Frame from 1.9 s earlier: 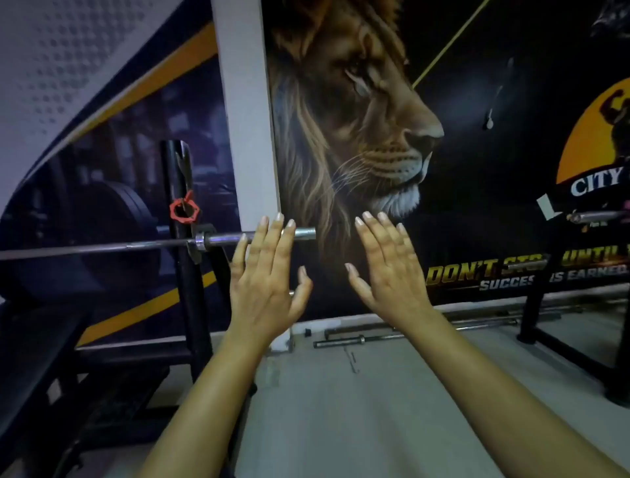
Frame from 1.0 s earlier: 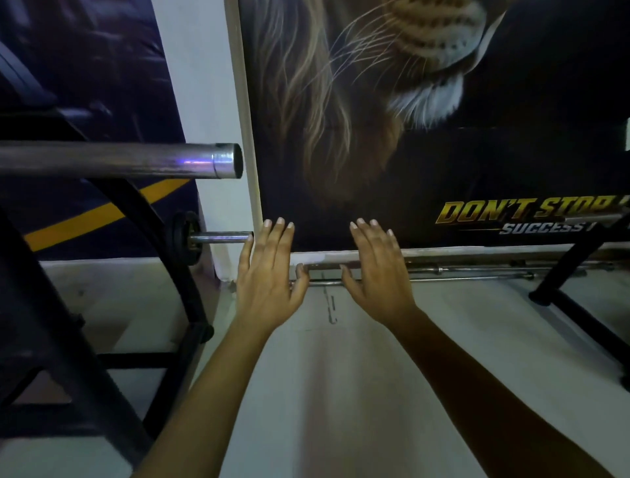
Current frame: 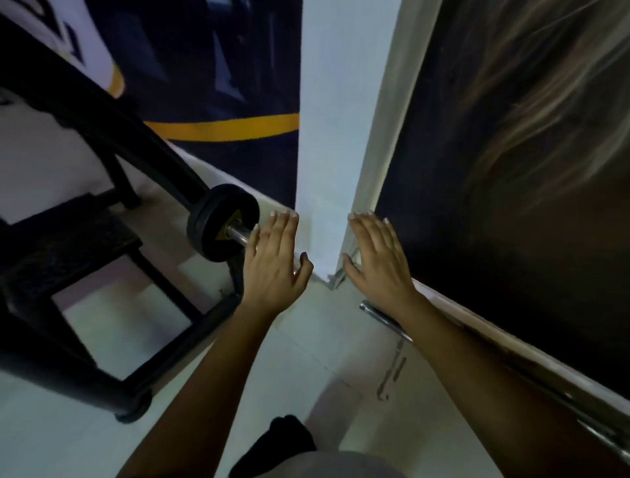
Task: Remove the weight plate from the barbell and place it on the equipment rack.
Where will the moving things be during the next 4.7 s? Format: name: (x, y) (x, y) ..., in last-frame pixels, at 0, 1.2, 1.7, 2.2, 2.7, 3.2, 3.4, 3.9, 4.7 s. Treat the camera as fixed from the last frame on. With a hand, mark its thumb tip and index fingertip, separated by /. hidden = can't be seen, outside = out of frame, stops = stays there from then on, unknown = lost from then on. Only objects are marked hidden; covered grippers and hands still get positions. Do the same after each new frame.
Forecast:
black weight plate with yellow triangle: (229, 225) (226, 226) (230, 231) (252, 242) (292, 273) (292, 320) (231, 373) hidden outside
left hand: (306, 255)/(291, 216) (228, 215)/(202, 206) (224, 223)/(213, 215) (243, 232)/(236, 225) (290, 267)/(280, 257) (301, 331)/(284, 313) (241, 428)/(199, 393) unknown
right hand: (347, 252)/(352, 217) (245, 208)/(234, 191) (245, 209)/(237, 200) (265, 222)/(255, 213) (309, 251)/(300, 242) (330, 297)/(307, 277) (285, 352)/(240, 317) unknown

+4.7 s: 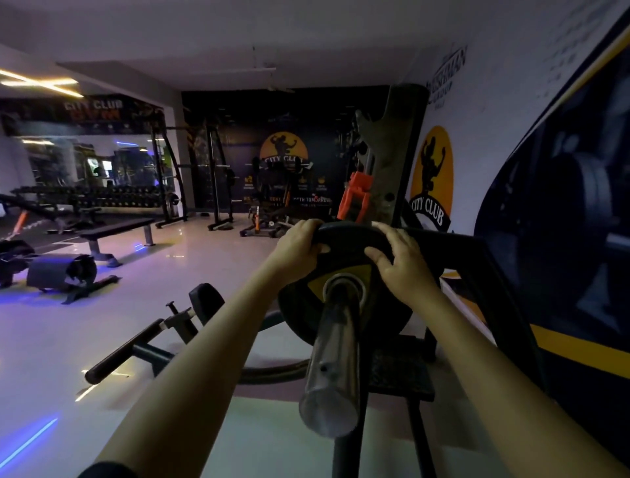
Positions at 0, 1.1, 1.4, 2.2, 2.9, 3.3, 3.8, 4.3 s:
black weight plate with yellow triangle: (344, 284) (348, 254) (348, 244) stops
black weight plate with green triangle: (553, 442) (553, 442) (553, 442) (553, 442) (553, 442) (553, 442) (556, 446) outside
left hand: (323, 244)/(323, 218) (331, 222)/(316, 197) (308, 250)/(293, 207) outside/(520, 362) outside/(615, 373) (572, 408)/(541, 386) (550, 430)/(543, 420) outside
right hand: (367, 246)/(373, 220) (362, 228)/(375, 196) (360, 251)/(375, 202) outside outside (602, 423)/(593, 394) (589, 432)/(572, 413) outside

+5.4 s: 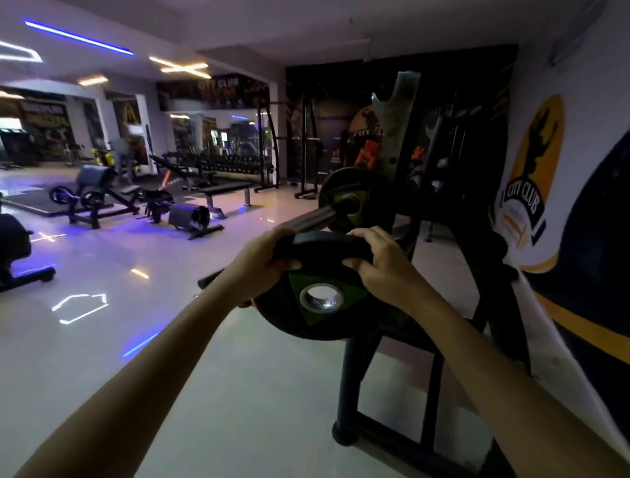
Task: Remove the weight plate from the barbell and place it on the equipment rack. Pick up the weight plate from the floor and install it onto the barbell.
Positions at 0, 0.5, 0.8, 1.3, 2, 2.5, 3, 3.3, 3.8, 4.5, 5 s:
black weight plate with green triangle: (321, 290) (288, 240) (289, 243) (296, 232) (334, 209) (348, 201) (334, 195) (315, 199) (315, 199) hidden hidden
left hand: (296, 261)/(299, 233) (261, 200)/(268, 182) (266, 195)/(275, 183) (271, 197)/(278, 183) (322, 188)/(319, 168) (339, 184)/(334, 165) (322, 183)/(323, 165) (275, 190)/(271, 162) (155, 266)/(145, 233) (76, 351)/(70, 328) (106, 312)/(100, 298)
right hand: (345, 258)/(344, 234) (296, 198)/(301, 183) (295, 192)/(301, 179) (300, 195)/(303, 180) (341, 191)/(351, 171) (355, 187)/(364, 167) (342, 184)/(349, 163) (293, 190)/(298, 162) (186, 268)/(190, 235) (110, 354)/(120, 325) (130, 313)/(136, 295)

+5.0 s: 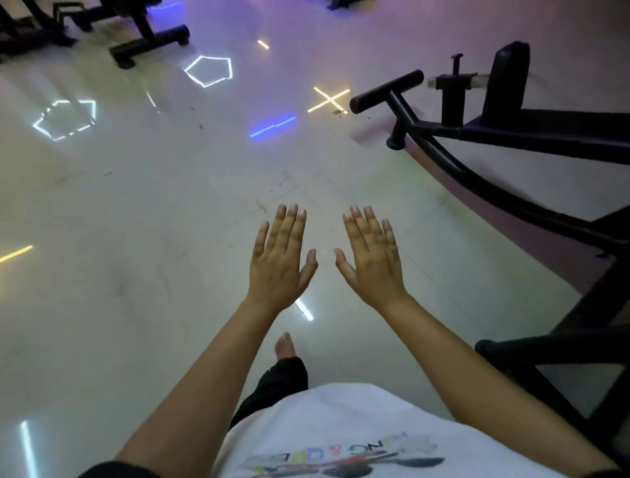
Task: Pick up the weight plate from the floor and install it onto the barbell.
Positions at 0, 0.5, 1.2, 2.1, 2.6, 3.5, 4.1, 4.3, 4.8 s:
left hand: (310, 244)/(297, 209) (283, 122)/(276, 99) (294, 20)/(290, 7) outside outside outside outside outside outside
right hand: (340, 246)/(350, 211) (312, 128)/(320, 105) (316, 28)/(322, 13) outside outside outside outside outside outside

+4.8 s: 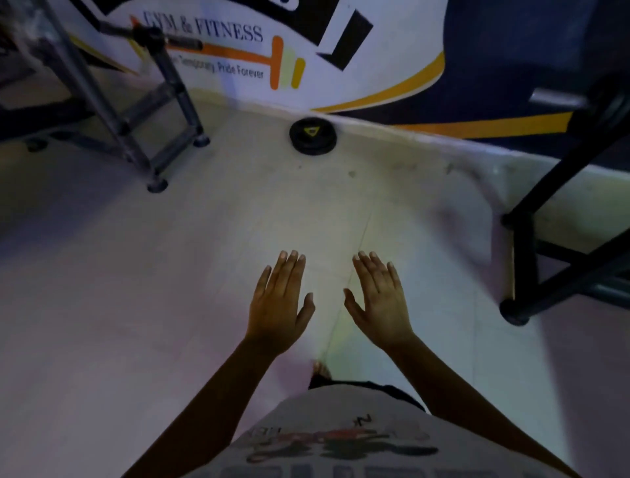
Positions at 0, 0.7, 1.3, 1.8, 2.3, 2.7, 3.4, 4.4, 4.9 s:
black weight plate with yellow triangle: (600, 108) (600, 108) (600, 108) (600, 108) (600, 108) (595, 111) (575, 116) (515, 95) (535, 32)
left hand: (309, 294)/(299, 261) (352, 99)/(354, 83) (442, 58)/(450, 49) (534, 52)/(550, 47) (606, 59)/(624, 63) (601, 80)/(623, 76) (577, 82)/(592, 85) (520, 49)/(538, 47) outside
right hand: (348, 290)/(357, 261) (374, 105)/(387, 98) (458, 62)/(474, 62) (550, 54)/(572, 53) (607, 72)/outside (606, 87)/(628, 88) (584, 90)/(597, 92) (519, 63)/(541, 57) outside

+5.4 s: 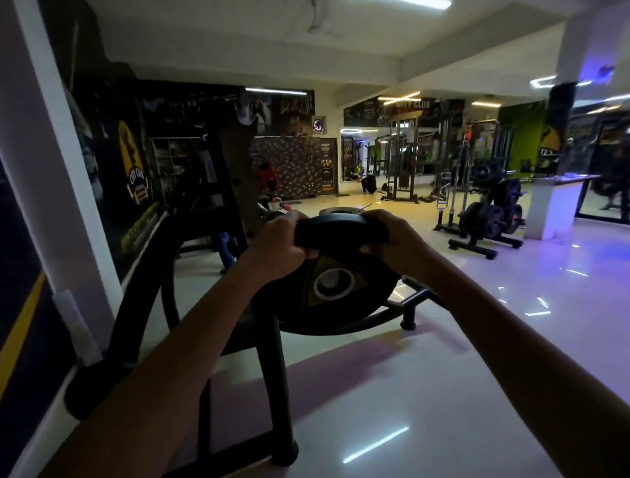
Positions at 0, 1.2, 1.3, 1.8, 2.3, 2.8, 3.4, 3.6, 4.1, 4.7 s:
black weight plate with yellow triangle: (334, 277) (280, 228) (279, 229) (277, 230) (277, 230) (277, 230) (277, 230) hidden hidden hidden
black weight plate with green triangle: (96, 390) (96, 390) (96, 390) (96, 390) (96, 390) (96, 390) (96, 390) (96, 390) (107, 387) outside
left hand: (317, 250)/(312, 216) (270, 200)/(255, 187) (268, 201)/(254, 188) (286, 210)/(274, 185) (299, 262)/(278, 224) (103, 362)/(82, 320) (63, 369)/(55, 351) (79, 362)/(72, 350) (87, 380)/(89, 373) outside
right hand: (368, 251)/(361, 218) (284, 200)/(293, 186) (284, 199)/(293, 186) (307, 215)/(313, 189) (335, 262)/(343, 222) (151, 357)/(164, 311) (97, 365)/(112, 340) (108, 363)/(119, 340) (122, 376)/(126, 369) outside/(72, 466)

